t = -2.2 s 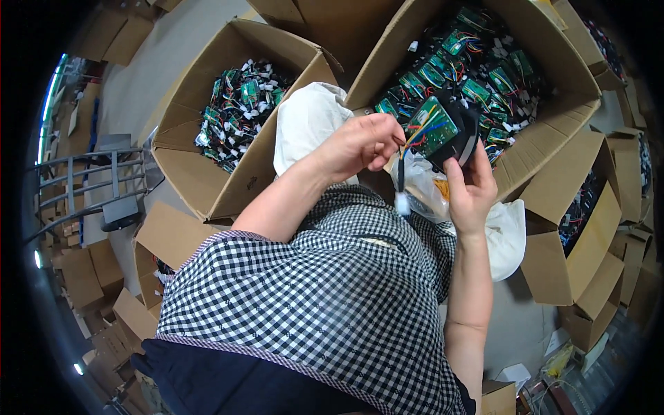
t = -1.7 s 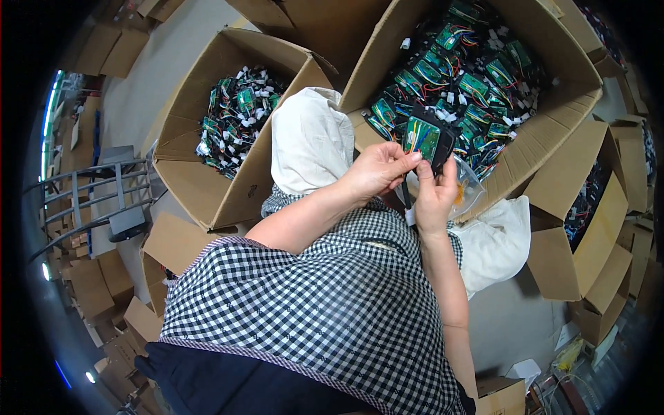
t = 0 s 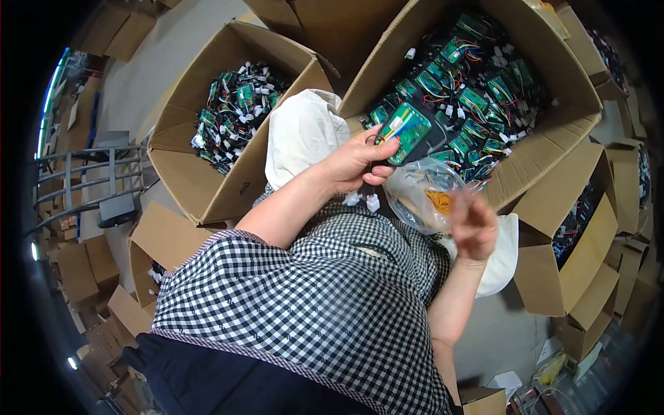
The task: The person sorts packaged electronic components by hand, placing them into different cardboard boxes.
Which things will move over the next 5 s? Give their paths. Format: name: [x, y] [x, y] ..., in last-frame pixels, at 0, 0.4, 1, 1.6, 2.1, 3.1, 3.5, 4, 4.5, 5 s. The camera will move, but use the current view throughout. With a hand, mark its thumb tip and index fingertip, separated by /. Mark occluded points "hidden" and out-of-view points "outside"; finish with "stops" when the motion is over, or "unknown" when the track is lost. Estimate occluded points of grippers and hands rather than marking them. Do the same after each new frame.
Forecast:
pair of wired green circuit board modules: [409, 131] [413, 161] hidden hidden hidden hidden hidden hidden hidden hidden
pair of wired green circuit board modules: hidden hidden hidden [389, 148] [425, 121] [415, 129] [423, 148] [411, 126] [418, 155] [261, 85]
left hand: [394, 141]/[401, 135] [399, 188]/[405, 168] [273, 98]/[259, 76] [390, 138]/[365, 124] [405, 104]/[416, 93] [412, 140]/[414, 134] [410, 152]/[418, 154] [396, 132]/[412, 134] [402, 178]/[413, 163] [278, 108]/[258, 85]
right hand: [485, 235]/[478, 202] [473, 180]/[462, 154] [459, 153]/[461, 147] [404, 161]/[402, 155] [444, 140]/[458, 124] [431, 178]/[432, 173] [437, 172]/[442, 166] [442, 222]/[432, 200] [469, 181]/[456, 149] [477, 163]/[480, 154]

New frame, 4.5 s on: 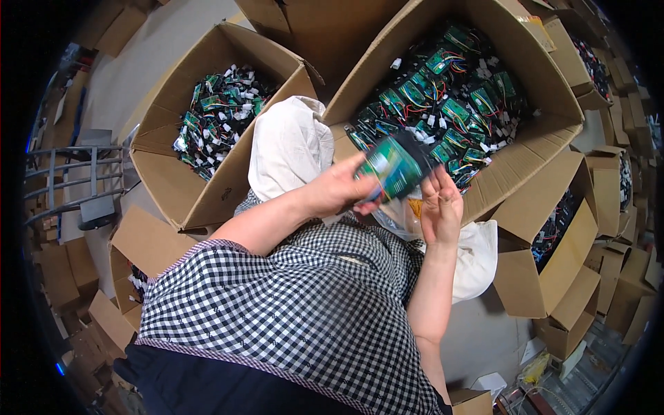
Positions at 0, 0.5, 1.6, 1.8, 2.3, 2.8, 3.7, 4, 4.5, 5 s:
pair of wired green circuit board modules: [396, 166] [241, 91] hidden hidden hidden hidden hidden hidden hidden hidden
pair of wired green circuit board modules: hidden hidden [360, 119] [378, 103] [437, 163] [450, 162] [408, 156] [406, 161] [417, 188] [416, 191]
left hand: [379, 189]/[391, 174] [256, 115]/[238, 90] [379, 131]/[370, 129] [375, 122]/[370, 113] [417, 162]/[426, 132] [439, 184]/[434, 136] [398, 164]/[399, 154] [401, 169]/[402, 157] [412, 189]/[418, 182] [401, 193]/[416, 184]
right hand: [448, 192]/[436, 159] [458, 173]/[461, 164] [447, 171]/[446, 159] [466, 175]/[472, 164] [446, 170]/[463, 151] [463, 165]/[487, 142] [441, 202]/[441, 202] [440, 199]/[442, 199] [430, 194]/[431, 190] [433, 199]/[436, 189]

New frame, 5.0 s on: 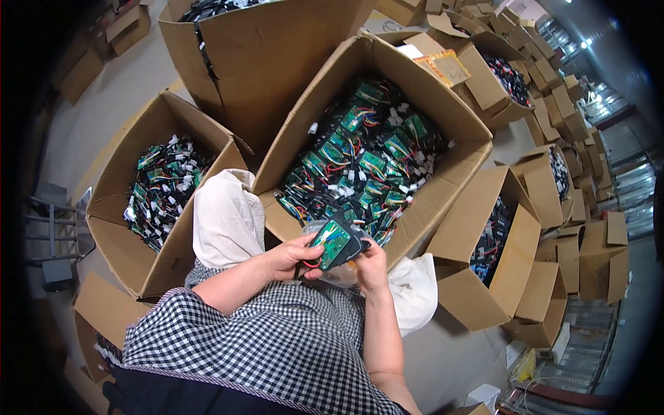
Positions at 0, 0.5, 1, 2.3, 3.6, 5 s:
pair of wired green circuit board modules: [335, 244] [311, 224] [311, 226] hidden hidden hidden
pair of wired green circuit board modules: hidden hidden hidden [397, 134] [332, 229] [329, 230]
left hand: [321, 247]/[334, 238] [300, 231]/[311, 220] [302, 243]/[312, 234] [325, 191]/[327, 181] [324, 235]/[326, 229] [320, 232]/[326, 228]
right hand: [352, 248]/[353, 240] [388, 288]/[377, 247] [348, 256]/[360, 210] [405, 148]/[399, 134] [366, 222]/[366, 214] [347, 241]/[349, 240]

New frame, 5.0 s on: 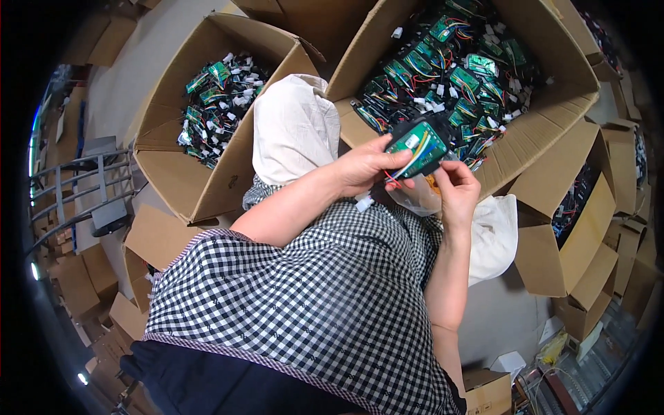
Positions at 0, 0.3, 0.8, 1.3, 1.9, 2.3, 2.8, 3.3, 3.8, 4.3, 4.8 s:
pair of wired green circuit board modules: [418, 148] [414, 149] [408, 144] [382, 124] [350, 101] hidden hidden hidden hidden hidden hidden
wired green circuit board module: hidden hidden hidden hidden hidden hidden [419, 130] [404, 66] [388, 150] [436, 154] [401, 119]
wired green circuit board module: hidden hidden hidden hidden hidden hidden [472, 155] [559, 192] [423, 151] [452, 142] [394, 110]
left hand: [408, 151]/[414, 145] [405, 153]/[413, 150] [389, 143]/[411, 143] [394, 198]/[401, 184] [321, 116]/[312, 90] [371, 102]/[372, 86] [417, 139]/[414, 128] [369, 38]/[376, 38] [379, 67]/[413, 87] [409, 91]/[442, 113] [383, 107]/[395, 112]
right hand: [439, 166]/[441, 165] [433, 174]/[437, 171] [432, 191]/[429, 179] [413, 183]/[430, 141] [464, 163]/[471, 145] [473, 153]/[471, 141] [473, 174]/[470, 169] [589, 203]/[604, 186] [447, 112]/[438, 93] [489, 129]/[500, 125] [444, 175]/[447, 175]

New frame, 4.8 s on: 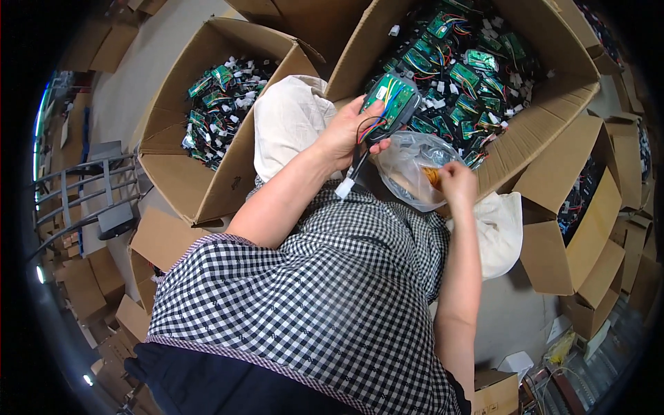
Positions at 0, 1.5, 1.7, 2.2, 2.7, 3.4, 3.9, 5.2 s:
wired green circuit board module: [397, 110] [414, 194] [414, 191] [416, 199] [392, 168] [405, 194] hidden hidden
wired green circuit board module: [390, 102] [410, 185] [408, 185] [412, 192] [384, 160] [401, 188] hidden hidden
left hand: [379, 99]/[392, 104] [403, 195]/[410, 191] [400, 192]/[407, 188] [400, 200]/[412, 192] [376, 166]/[390, 163] [393, 187]/[401, 180] [235, 85]/[214, 65] [375, 63]/[415, 89]
right hand: [444, 168]/[447, 167] [439, 203]/[439, 204] [445, 207]/[446, 207] [439, 207]/[438, 198] [460, 263]/[454, 225] [408, 206]/[433, 152] [484, 127]/[490, 118] [444, 128]/[456, 91]

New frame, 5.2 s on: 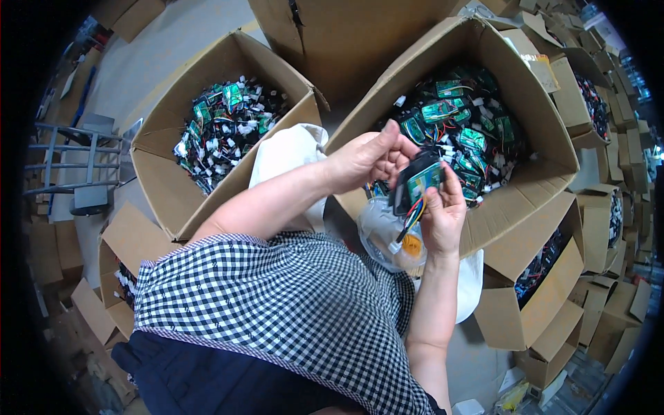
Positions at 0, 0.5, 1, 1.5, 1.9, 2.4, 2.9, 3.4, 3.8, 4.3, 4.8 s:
pair of wired green circuit board modules: [419, 182] [380, 183] [375, 199] [393, 216] [392, 195] [394, 210] [212, 88] [201, 112] stops
wired green circuit board module: hidden hidden hidden hidden hidden hidden hidden [441, 191] [440, 187] [379, 186] [398, 209]
wired green circuit board module: hidden hidden hidden hidden hidden hidden hidden [474, 166] [453, 185] [439, 218] [408, 214]
left hand: [395, 139]/[413, 159] [373, 193]/[376, 179] [366, 200]/[372, 190] [377, 210]/[396, 207] [379, 197]/[389, 189] [376, 214]/[389, 205] [239, 121]/[224, 99] [441, 203]/[440, 202] [443, 206]/[445, 173] [370, 163]/[404, 178] [402, 232]/[415, 214]
right hand: [428, 190]/[440, 163] [397, 209]/[400, 200] [417, 235]/[419, 234] [423, 243]/[428, 234] [449, 273]/[448, 230] [419, 243]/[441, 201] [462, 202]/[471, 194] [462, 183]/[462, 184] [438, 199]/[443, 194] [435, 231]/[443, 218] [425, 228]/[436, 212]

